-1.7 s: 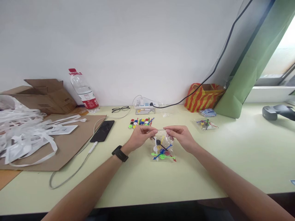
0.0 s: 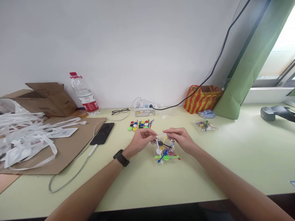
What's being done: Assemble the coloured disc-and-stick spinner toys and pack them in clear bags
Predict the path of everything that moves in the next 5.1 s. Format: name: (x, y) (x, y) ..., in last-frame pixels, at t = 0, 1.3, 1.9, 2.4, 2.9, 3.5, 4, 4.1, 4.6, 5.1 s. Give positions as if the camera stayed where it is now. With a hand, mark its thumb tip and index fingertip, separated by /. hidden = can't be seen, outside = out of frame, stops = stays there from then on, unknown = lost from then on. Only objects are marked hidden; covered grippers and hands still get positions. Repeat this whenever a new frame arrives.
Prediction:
clear bag of spinner toys: (165, 150) (163, 151) (172, 142) (193, 130) (201, 126) (197, 126) stops
left hand: (158, 137)/(157, 136) (159, 136)/(157, 141) (158, 138)/(157, 139) (158, 143)/(158, 144) (157, 142)/(158, 144) (155, 144)/(158, 147) stops
right hand: (167, 135)/(163, 133) (164, 137)/(164, 142) (173, 129)/(172, 131) (181, 133)/(180, 135) (186, 131)/(185, 130) (159, 134)/(155, 128) (154, 124)/(147, 120) (151, 124)/(147, 119) (144, 129)/(141, 126) (144, 130)/(140, 128)

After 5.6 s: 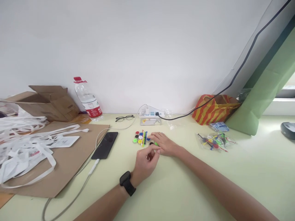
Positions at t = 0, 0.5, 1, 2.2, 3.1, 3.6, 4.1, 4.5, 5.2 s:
green disc: (156, 144) (164, 153) (176, 167) hidden (181, 155) (180, 159) stops
white disc: hidden hidden (172, 161) hidden (179, 152) stops
yellow disc: (153, 141) (158, 148) (165, 158) hidden hidden (163, 156) (163, 153) stops
red disc: hidden hidden (170, 160) (168, 154) (171, 155) (171, 147) stops
blue disc: (148, 139) (150, 142) (152, 145) hidden (155, 146) (156, 144) hidden hidden hidden
black disc: (152, 143) (158, 151) (167, 162) (163, 157) (159, 158) (159, 158) (158, 155) (157, 152) (158, 152)
left hand: (159, 152)/(161, 153) (162, 152)/(163, 145) (172, 164)/(170, 147) (165, 160)/(168, 151) (165, 156)/(168, 155) (165, 159)/(164, 151) (160, 153)/(164, 149) (160, 153)/(160, 145) (164, 159)/(164, 143)
right hand: (153, 147)/(148, 141) (155, 150)/(152, 150) (171, 167)/(166, 161) (180, 152)/(174, 150) (178, 157)/(185, 158) (177, 155)/(176, 151) (176, 156)/(177, 153) (177, 154)/(177, 150) (180, 150)/(176, 146)

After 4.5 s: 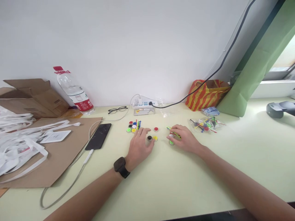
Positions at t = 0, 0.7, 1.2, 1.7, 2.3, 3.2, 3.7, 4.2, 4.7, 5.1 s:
green disc: (171, 142) (171, 142) (171, 142) (171, 142) (158, 143) (158, 142) (158, 141) (157, 140) (156, 137) (155, 136)
yellow disc: (155, 138) (155, 138) (155, 138) (157, 131) stops
black disc: (149, 138) (150, 138) (150, 138) (150, 131) stops
green stick: (176, 135) (176, 134) (179, 139) (182, 144) (172, 144) (156, 144) (157, 143) (157, 140) (156, 138) (154, 139)
left hand: (153, 139)/(152, 132) (157, 145)/(156, 130) (154, 140)/(154, 134) (157, 146)/(160, 138) (160, 146)/(161, 143) (163, 145)/(163, 143) (158, 139)/(161, 139) (158, 139)/(159, 137) (156, 136)/(158, 137) (154, 134)/(156, 137)
right hand: (169, 138)/(170, 135) (171, 134)/(168, 132) (176, 132)/(171, 132) (181, 136)/(182, 141) (171, 137)/(172, 140) (165, 144)/(162, 145) (166, 139)/(164, 140) (171, 133)/(168, 123) (180, 124)/(183, 142) (180, 122)/(179, 134)

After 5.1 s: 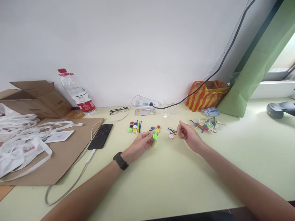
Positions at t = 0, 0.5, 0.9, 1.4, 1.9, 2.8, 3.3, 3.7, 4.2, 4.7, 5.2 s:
green disc: (155, 136) (155, 137) (155, 137) (155, 137) (155, 138) (155, 137) (156, 137) (157, 139) (160, 145) stops
white disc: (171, 136) (171, 136) (171, 136) (171, 136) (171, 136) (171, 136) (171, 136) (171, 136) (172, 134) (173, 132) (161, 138)
green stick: (154, 139) (154, 138) (155, 137) (154, 137) (155, 137) (155, 137) (155, 136) (157, 139) (160, 145) stops
white stick: hidden hidden hidden (179, 130) (171, 130) (170, 132) (169, 132) (169, 133) (170, 134) (169, 128) (160, 139)
left hand: (154, 134)/(157, 137) (155, 134)/(155, 138) (155, 134)/(155, 138) (155, 134)/(155, 138) (156, 135)/(156, 138) (155, 134)/(156, 138) (156, 135)/(157, 138) (158, 136)/(159, 136) (164, 148)/(163, 144) (161, 145)/(163, 138) (160, 142)/(162, 138)
right hand: (179, 122)/(179, 134) (179, 131)/(180, 132) (178, 132)/(177, 133) (179, 128)/(180, 129) (173, 130)/(173, 131) (172, 131)/(173, 131) (171, 133)/(174, 133) (171, 135)/(173, 134) (172, 135)/(172, 136) (173, 132)/(173, 134) (163, 139)/(163, 140)

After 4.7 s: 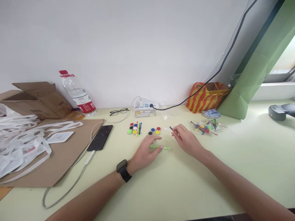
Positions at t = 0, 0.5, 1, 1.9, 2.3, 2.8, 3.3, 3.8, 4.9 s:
green disc: (160, 148) (159, 149) (159, 149) (159, 149) (159, 149) (159, 149) (159, 149) (158, 150) (164, 142)
white disc: (173, 134) (161, 140) (160, 138) (153, 135) (149, 132) (150, 134) (153, 136) (153, 138) hidden
green stick: (160, 148) (160, 148) (160, 148) (160, 148) (160, 148) (160, 148) (160, 148) (161, 149) (164, 142)
white stick: (170, 130) (160, 141) (159, 138) (155, 138) (149, 133) (150, 134) (153, 140) (155, 136) (163, 131)
left hand: (161, 147)/(163, 140) (160, 144)/(162, 140) (159, 143)/(160, 138) (152, 136)/(153, 134) (148, 133)/(148, 131) (149, 134)/(150, 132) (151, 135)/(153, 135) (157, 140)/(157, 134) (159, 146)/(161, 137)
right hand: (173, 134)/(173, 136) (164, 141)/(163, 141) (173, 128)/(166, 129) (182, 122)/(181, 139) (181, 122)/(180, 138) (177, 126)/(176, 139) (168, 137)/(168, 142) (165, 151)/(164, 152) (169, 141)/(168, 144)

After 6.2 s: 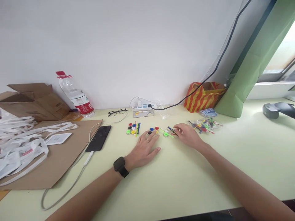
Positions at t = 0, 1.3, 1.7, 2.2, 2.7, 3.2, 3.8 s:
yellow disc: hidden (159, 146) (157, 143) (158, 143) (158, 143) (159, 143) (156, 140)
yellow stick: hidden (174, 130) (173, 134) (160, 144) (158, 143) (159, 147) (156, 140)
left hand: (159, 150)/(161, 137) (160, 148)/(161, 144) (160, 146)/(159, 142) (161, 147)/(161, 144) (160, 145)/(158, 144) (159, 144)/(159, 141) (155, 138)/(155, 137)
right hand: (176, 130)/(174, 131) (174, 130)/(175, 131) (168, 135)/(166, 135) (161, 145)/(159, 143) (163, 144)/(163, 146) (167, 137)/(162, 132) (170, 132)/(177, 154)

